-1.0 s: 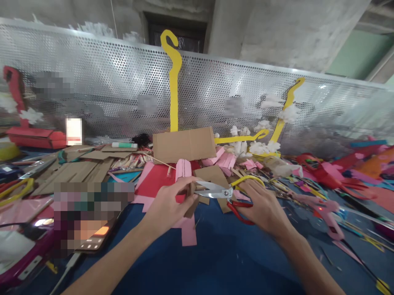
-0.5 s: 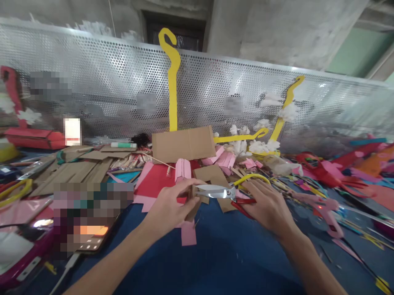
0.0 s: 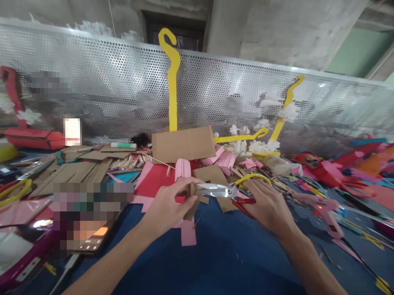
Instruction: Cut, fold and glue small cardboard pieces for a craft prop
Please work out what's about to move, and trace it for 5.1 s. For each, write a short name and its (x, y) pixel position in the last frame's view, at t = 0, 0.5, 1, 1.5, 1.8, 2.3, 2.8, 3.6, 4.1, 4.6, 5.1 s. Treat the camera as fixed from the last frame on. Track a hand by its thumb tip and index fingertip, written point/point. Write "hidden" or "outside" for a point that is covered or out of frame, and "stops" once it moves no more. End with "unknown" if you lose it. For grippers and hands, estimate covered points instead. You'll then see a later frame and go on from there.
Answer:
scissors with red and yellow handles: (231, 192) (231, 193) (231, 195) (232, 192) (238, 185) (229, 192) (237, 183) (229, 190) (227, 195) (228, 196) (239, 183)
small folded cardboard box piece: (191, 203) (190, 204) (187, 203) (184, 199) (186, 193) (168, 194) (192, 196) (187, 191) (188, 200) stops
left hand: (196, 197)/(201, 183) (195, 197)/(201, 183) (193, 197)/(203, 187) (186, 193)/(198, 184) (178, 179)/(183, 170) (165, 173)/(186, 176) (189, 184)/(189, 171) (192, 191)/(198, 179) (192, 197)/(200, 183) (195, 199)/(203, 190) (192, 193)/(196, 180)
right hand: (239, 194)/(239, 189) (240, 194)/(243, 198) (239, 196)/(242, 199) (241, 193)/(245, 200) (237, 189)/(247, 193) (230, 195)/(236, 196) (239, 188)/(245, 190) (233, 196)/(236, 186) (235, 196)/(236, 196) (237, 197)/(241, 205) (233, 191)/(245, 188)

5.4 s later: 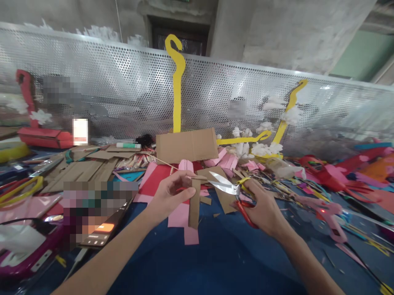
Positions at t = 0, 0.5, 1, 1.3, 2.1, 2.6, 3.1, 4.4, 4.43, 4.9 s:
scissors with red and yellow handles: (236, 189) (234, 199) (232, 200) (232, 201) (232, 202) (242, 192) (235, 186) (236, 185) (236, 184) (230, 194)
small folded cardboard box piece: (195, 202) (193, 210) (192, 213) (190, 215) (189, 218) (192, 213) (190, 194) (203, 201) (204, 203) (193, 198)
left hand: (194, 189)/(196, 178) (195, 198)/(200, 187) (196, 203)/(200, 191) (196, 204)/(200, 191) (195, 206)/(201, 193) (192, 202)/(197, 189) (183, 177)/(192, 179) (191, 183)/(196, 178) (192, 183)/(196, 177) (193, 188)/(198, 179)
right hand: (233, 199)/(240, 192) (236, 202)/(239, 195) (236, 202)/(236, 195) (238, 202)/(237, 198) (245, 201)/(246, 207) (237, 199)/(247, 192) (232, 196)/(239, 190) (232, 194)/(240, 191) (232, 194)/(240, 191) (232, 202)/(236, 192)

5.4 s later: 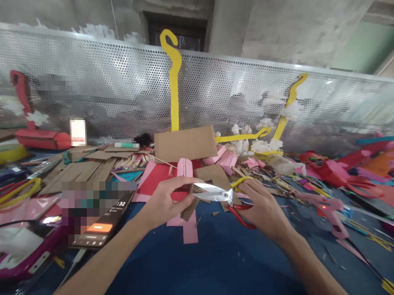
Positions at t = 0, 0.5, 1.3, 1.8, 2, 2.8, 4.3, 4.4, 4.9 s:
scissors with red and yellow handles: (228, 196) (230, 195) (235, 195) (235, 193) (235, 195) (234, 199) (244, 180) (240, 178) (228, 188)
small folded cardboard box piece: (190, 206) (190, 208) (191, 207) (194, 203) (193, 206) (192, 210) (192, 197) (193, 197) (196, 209)
left hand: (194, 194)/(201, 182) (195, 196)/(202, 185) (195, 195)/(202, 186) (192, 191)/(198, 182) (192, 193)/(199, 184) (194, 199)/(202, 191) (183, 180)/(190, 177) (185, 180)/(193, 181) (191, 185)/(198, 184)
right hand: (232, 199)/(235, 194) (238, 195)/(239, 199) (243, 191)/(249, 201) (233, 196)/(242, 191) (235, 195)/(241, 191) (243, 194)/(242, 199) (233, 185)/(243, 188) (228, 184)/(238, 184) (230, 195)/(234, 193)

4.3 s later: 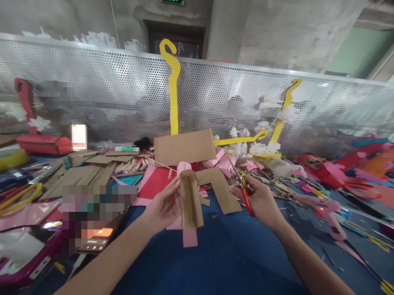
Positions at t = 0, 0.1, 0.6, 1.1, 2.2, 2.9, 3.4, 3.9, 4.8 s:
scissors with red and yellow handles: (241, 183) (237, 180) (226, 190) (226, 192) (233, 186) (228, 191) (225, 195) stops
small folded cardboard box piece: (191, 200) (191, 200) (195, 212) (200, 217) (189, 198) (200, 209) (202, 217) stops
left hand: (182, 183)/(189, 180) (184, 184)/(192, 184) (190, 188)/(197, 187) (196, 192)/(200, 188) (187, 187)/(195, 184) (192, 189)/(200, 189) (196, 192)/(200, 191) stops
right hand: (231, 188)/(241, 190) (226, 187)/(236, 187) (228, 198)/(232, 196) (227, 200)/(233, 199) (230, 191)/(240, 195) (227, 199)/(233, 197) (224, 203)/(229, 199) (225, 204)/(233, 204) (228, 202)/(238, 205)

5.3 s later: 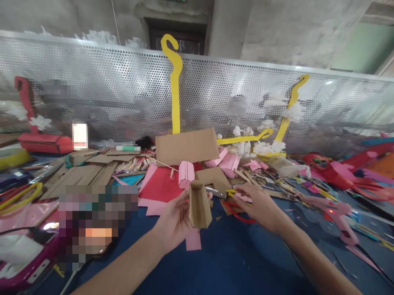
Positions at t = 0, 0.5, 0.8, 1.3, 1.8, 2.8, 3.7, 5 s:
small folded cardboard box piece: (199, 205) (220, 208) (222, 205) (220, 209) (221, 210) (219, 207) (207, 206) (197, 208)
left hand: (195, 190)/(204, 190) (214, 217)/(224, 208) (212, 217)/(212, 194) (213, 219)/(214, 197) (212, 218)/(220, 207) (207, 214)/(212, 196) (211, 204)/(210, 209) (200, 195)/(204, 194)
right hand: (236, 195)/(233, 192) (229, 204)/(230, 219) (232, 202)/(236, 217) (227, 209)/(232, 221) (226, 208)/(233, 220) (226, 205)/(229, 213) (226, 200)/(228, 208) (221, 216)/(226, 199)

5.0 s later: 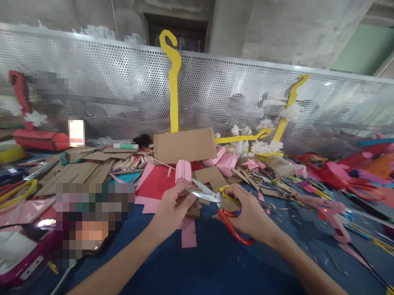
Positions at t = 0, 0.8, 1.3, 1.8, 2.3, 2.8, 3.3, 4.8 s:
scissors with red and yellow handles: (219, 199) (219, 199) (220, 200) (224, 191) (220, 198) (220, 198) (225, 196) (222, 199)
right hand: (217, 214)/(222, 197) (216, 218)/(222, 196) (219, 213)/(228, 205) (222, 204)/(230, 196) (218, 212)/(225, 199) (218, 211)/(226, 200) (222, 204)/(234, 202) (219, 210)/(232, 203)

